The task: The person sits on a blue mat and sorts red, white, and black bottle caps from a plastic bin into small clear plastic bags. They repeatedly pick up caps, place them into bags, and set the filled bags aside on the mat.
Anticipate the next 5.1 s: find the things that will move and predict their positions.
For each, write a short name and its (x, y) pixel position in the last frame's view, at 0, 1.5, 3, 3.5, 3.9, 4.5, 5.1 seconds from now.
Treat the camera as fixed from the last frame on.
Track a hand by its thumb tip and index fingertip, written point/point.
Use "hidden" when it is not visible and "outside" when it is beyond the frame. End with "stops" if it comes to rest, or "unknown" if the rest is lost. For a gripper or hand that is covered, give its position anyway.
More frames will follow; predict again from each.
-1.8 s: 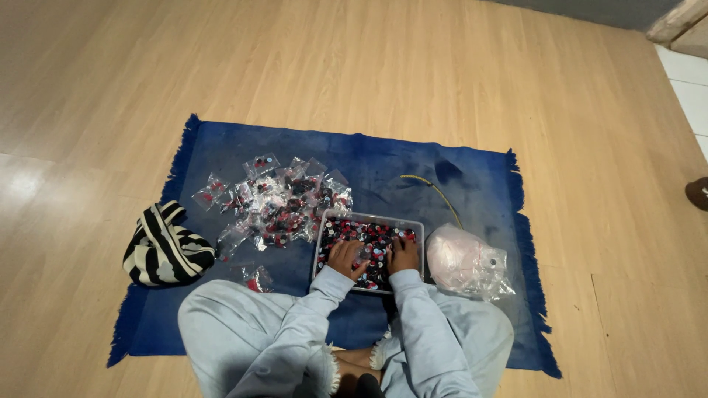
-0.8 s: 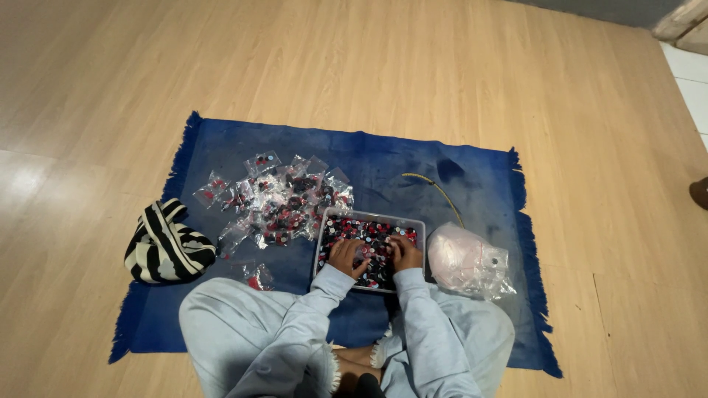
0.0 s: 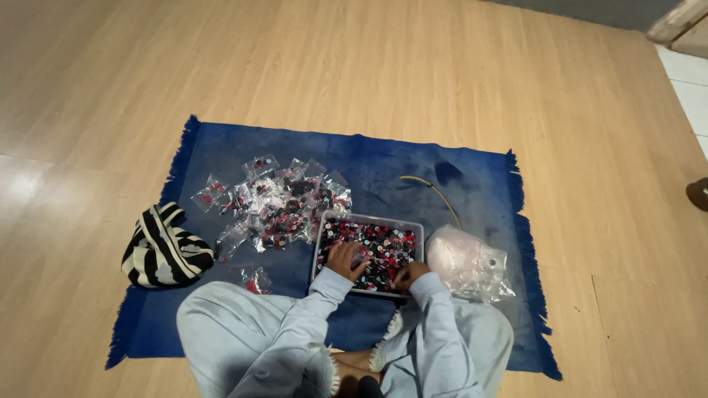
right hand: (392, 285)/(393, 283) (368, 253)/(367, 250) (379, 246)/(381, 239) (362, 247)/(361, 237) (375, 245)/(382, 228) (372, 265)/(374, 259) (369, 249)/(371, 246)

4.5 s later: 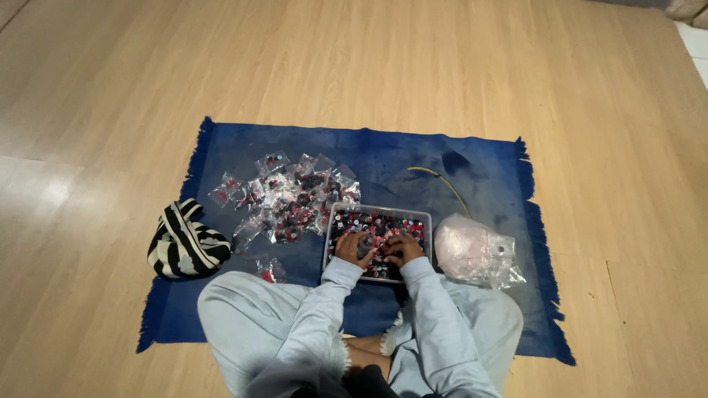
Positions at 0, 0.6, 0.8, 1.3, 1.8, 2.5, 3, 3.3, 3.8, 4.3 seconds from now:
right hand: (383, 258)/(385, 252) (378, 241)/(381, 238) (367, 245)/(367, 244) (366, 244)/(360, 220) (381, 265)/(381, 255) (390, 239)/(394, 237) (371, 239)/(369, 237) (401, 243)/(409, 233) (375, 253)/(376, 250) (397, 232)/(388, 230)

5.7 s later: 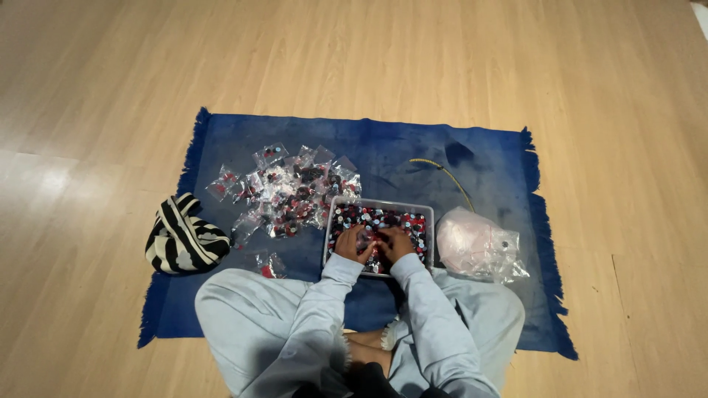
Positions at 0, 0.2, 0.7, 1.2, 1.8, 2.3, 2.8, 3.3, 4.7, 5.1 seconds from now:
small clear plastic bag: (365, 240) (364, 239) (365, 239) (364, 239) (349, 235) (355, 235) (363, 238) stops
left hand: (376, 242)/(364, 226) (376, 242)/(364, 227) (376, 241)/(364, 227) (374, 242)/(364, 226) (359, 232)/(342, 219) (366, 233)/(351, 222) (376, 240)/(363, 226) stops
right hand: (378, 241)/(376, 229) (390, 236)/(391, 220) (392, 235)/(389, 230) (374, 233)/(375, 229) (357, 260)/(354, 244) (390, 242)/(390, 240) (385, 228)/(388, 227) (386, 225)/(386, 220) (391, 234)/(391, 233) (369, 236)/(370, 233)

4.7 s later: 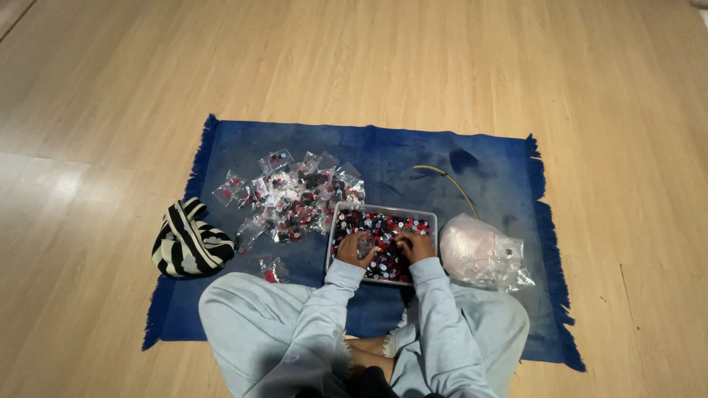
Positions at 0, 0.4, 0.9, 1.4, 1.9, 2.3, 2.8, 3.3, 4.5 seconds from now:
small clear plastic bag: (366, 245) (366, 246) (350, 238) (352, 239) (358, 241) (367, 246) stops
left hand: (378, 245)/(366, 231) (377, 248)/(368, 231) (359, 235)/(344, 222) (362, 236)/(347, 222) (370, 240)/(355, 226) (379, 250)/(370, 233) stops
right hand: (395, 241)/(395, 240) (373, 243)/(373, 239) (360, 261)/(357, 247) (381, 260)/(381, 254) (395, 251)/(397, 247) (377, 241)/(379, 239) (397, 240)/(399, 236) (408, 246)/(412, 247) (401, 247)/(401, 243)

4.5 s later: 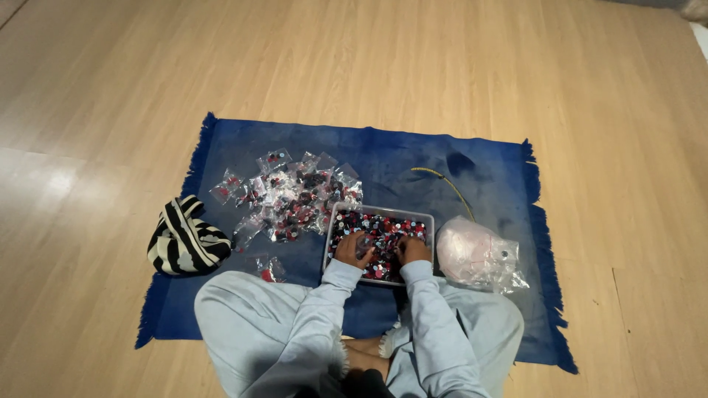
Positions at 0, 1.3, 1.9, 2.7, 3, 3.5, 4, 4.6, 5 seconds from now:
left hand: (376, 246)/(364, 232) (373, 245)/(366, 229) (367, 238)/(355, 225) (376, 247)/(367, 230) (374, 242)/(362, 228) (365, 239)/(352, 224) (369, 239)/(356, 224) (378, 244)/(365, 227) (382, 249)/(373, 231)
right hand: (397, 249)/(397, 245) (373, 232)/(376, 228) (366, 262)/(366, 257) (375, 237)/(378, 236) (391, 233)/(391, 229) (364, 232)/(359, 215) (373, 264)/(379, 247) (394, 250)/(401, 247) (395, 238)/(394, 234)

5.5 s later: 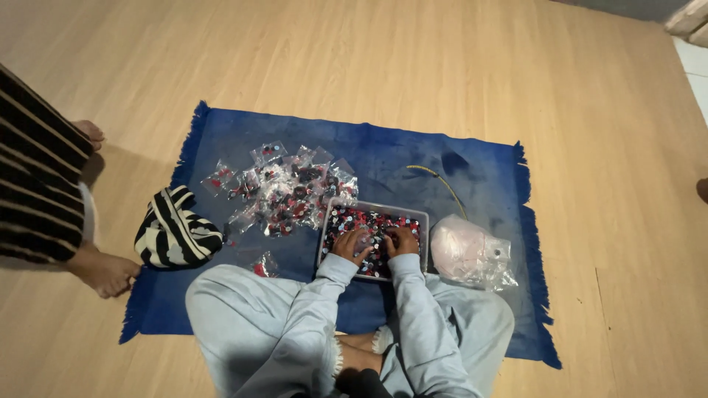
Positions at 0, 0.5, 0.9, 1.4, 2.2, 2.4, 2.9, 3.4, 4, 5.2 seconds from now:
right hand: (384, 234)/(388, 228) (383, 247)/(385, 246) (384, 247)/(388, 242) (368, 243)/(371, 238) (383, 241)/(386, 240) (394, 240)/(396, 237) (387, 245)/(394, 244) (361, 253)/(364, 243) (383, 238)/(386, 234) (387, 238)/(398, 224)

